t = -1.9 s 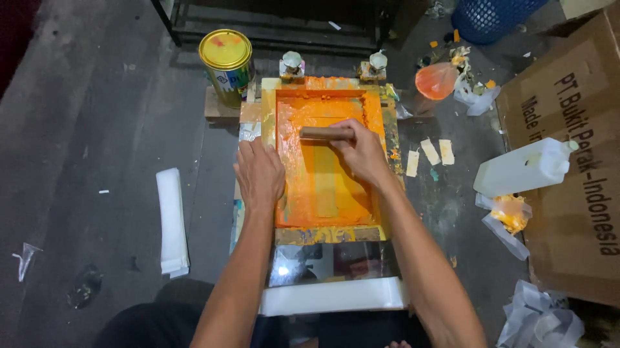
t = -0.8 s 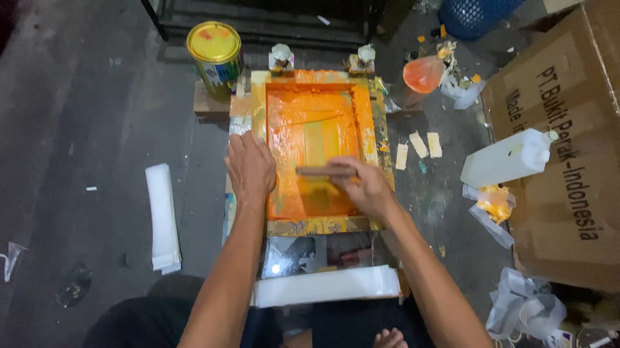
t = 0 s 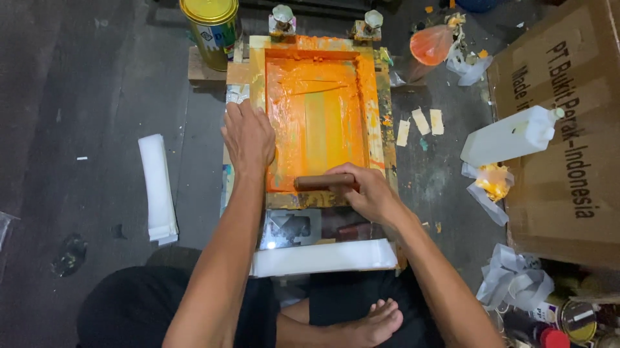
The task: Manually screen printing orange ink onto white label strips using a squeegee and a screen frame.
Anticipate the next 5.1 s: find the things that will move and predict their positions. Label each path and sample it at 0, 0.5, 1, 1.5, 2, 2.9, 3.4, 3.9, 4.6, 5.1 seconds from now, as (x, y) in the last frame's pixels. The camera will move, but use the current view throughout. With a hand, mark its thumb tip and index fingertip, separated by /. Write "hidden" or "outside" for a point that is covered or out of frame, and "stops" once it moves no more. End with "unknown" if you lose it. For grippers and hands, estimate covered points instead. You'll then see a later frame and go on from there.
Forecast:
wooden squeegee: (325, 183) (326, 107) (318, 147) (324, 182) (318, 97) (328, 121) (319, 140) (329, 179) (375, 157) (377, 159)
right hand: (341, 187)/(329, 179) (329, 118)/(325, 104) (327, 154)/(321, 142) (343, 189)/(327, 178) (326, 108)/(321, 96) (335, 135)/(330, 118) (330, 150)/(324, 138) (344, 190)/(333, 176) (363, 171)/(377, 187) (368, 168)/(379, 191)

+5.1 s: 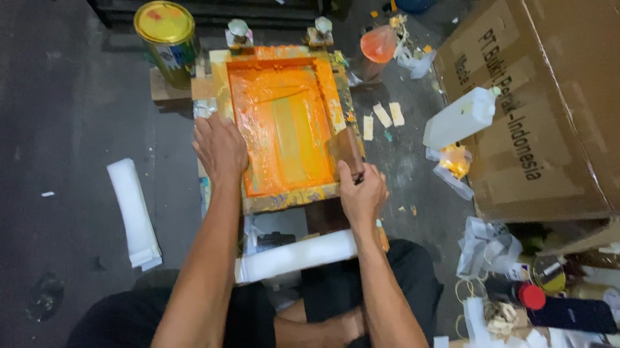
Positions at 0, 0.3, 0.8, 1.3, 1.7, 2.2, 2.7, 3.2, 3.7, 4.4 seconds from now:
wooden squeegee: (347, 153) (296, 114) (291, 156) (301, 183) (287, 103) (295, 170) (296, 136) (293, 145) (301, 179) (287, 129)
right hand: (339, 162)/(352, 183) (307, 129)/(304, 110) (309, 159)/(297, 148) (325, 186)/(307, 179) (299, 113)/(293, 104) (316, 174)/(300, 164) (313, 149)/(302, 138) (311, 151)/(298, 142) (324, 184)/(306, 176) (303, 138)/(293, 128)

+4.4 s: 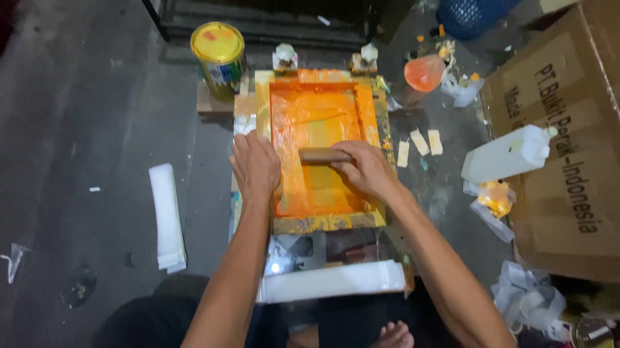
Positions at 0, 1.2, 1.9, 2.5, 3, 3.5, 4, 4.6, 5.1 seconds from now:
wooden squeegee: (325, 156) (380, 181) (390, 186) stops
wooden screen frame with orange ink: (318, 149) (318, 149) (318, 149) (318, 149) (318, 149) (318, 149) (328, 137) (332, 122) (330, 124)
white label strip: hidden hidden hidden hidden hidden (359, 258) (354, 244) (315, 246) (340, 267)
left hand: (265, 138)/(258, 135) (261, 132)/(257, 129) (276, 276)/(269, 247) (287, 298)/(280, 260) (287, 299)/(278, 265) (274, 240)/(238, 210) (256, 214)/(254, 192) (259, 176)/(246, 158) (256, 175)/(250, 156)
right hand: (338, 163)/(329, 152) (373, 192)/(388, 193) (402, 261)/(416, 251) (390, 267)/(402, 258) (403, 273)/(406, 270) (424, 293)/(419, 277) (387, 294)/(394, 267) (358, 278)/(360, 262) (402, 280)/(402, 259)

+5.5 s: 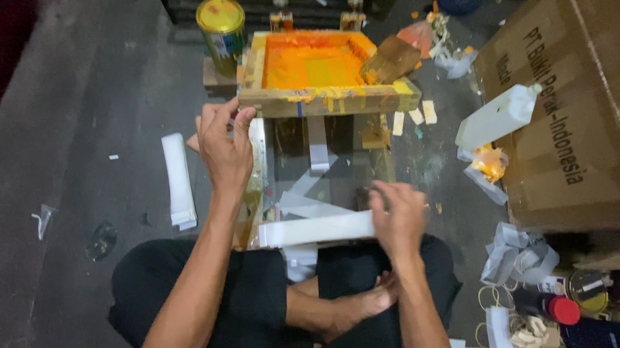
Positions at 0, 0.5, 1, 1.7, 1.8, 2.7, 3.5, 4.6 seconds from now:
wooden screen frame with orange ink: (320, 70) (322, 75) (324, 80) (317, 109) (325, 110) stops
white label strip: (318, 208) (318, 208) (318, 208) (318, 208) (318, 208) (318, 208) (318, 208) (354, 213)
white label strip: (318, 141) (318, 142) (342, 213) (332, 189) (308, 181) (191, 173) (190, 183) (190, 183)
left hand: (252, 104)/(243, 94) (251, 94)/(245, 91) (265, 137)/(255, 122) (268, 183)/(263, 174) (248, 181)/(248, 180) (193, 183)/(191, 182) (280, 193)/(286, 189) (341, 216)/(339, 205)
right hand: (374, 197)/(374, 184) (327, 183)/(323, 178) (410, 202)/(403, 203) (416, 184)/(413, 181) (385, 178)/(382, 176) (207, 184)/(210, 179) (315, 201)/(306, 188) (363, 222)/(374, 203)

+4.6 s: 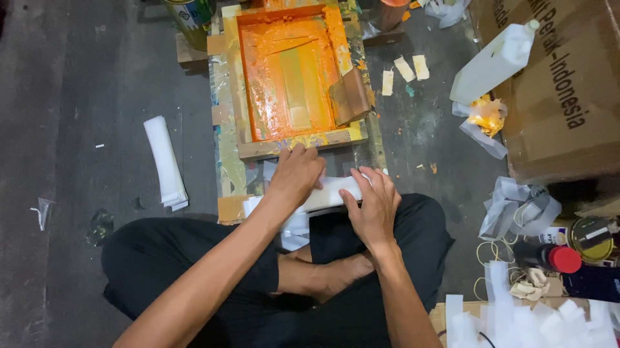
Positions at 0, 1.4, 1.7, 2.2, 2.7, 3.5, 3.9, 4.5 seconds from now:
wooden screen frame with orange ink: (291, 77) (282, 31) (287, 27) (284, 30) (283, 31) (281, 32) (280, 33) (285, 86)
white label strip: (331, 184) (297, 120) (294, 115) (294, 114) (296, 114) (295, 117) (294, 117) hidden
left hand: (320, 187)/(316, 177) (220, 63)/(195, 57) (219, 54)/(198, 50) (217, 57)/(196, 51) (218, 59)/(197, 54) (218, 61)/(196, 56) (219, 65)/(196, 59) (255, 166)/(238, 155)
right hand: (340, 191)/(351, 171) (312, 153)/(319, 144) (303, 164)/(299, 151) (303, 158)/(299, 145) (301, 158)/(301, 144) (298, 159)/(301, 144) (301, 160)/(300, 141) (318, 182)/(317, 165)

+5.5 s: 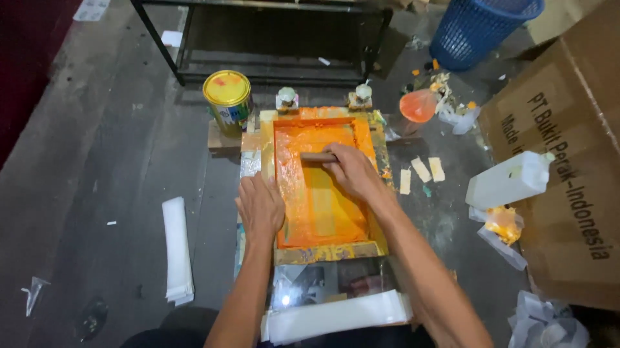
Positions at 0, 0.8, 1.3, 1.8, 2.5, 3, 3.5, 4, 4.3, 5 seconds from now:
wooden squeegee: (321, 158) (334, 247) (322, 164) (331, 244) (323, 164) (330, 233) (334, 202) (321, 177) (332, 232) (323, 152)
right hand: (328, 162)/(324, 156) (349, 247)/(329, 234) (326, 171)/(320, 159) (340, 246)/(335, 226) (332, 170)/(327, 158) (343, 231)/(338, 218) (338, 207)/(339, 194) (329, 185)/(329, 173) (345, 231)/(338, 221) (329, 161)/(324, 149)

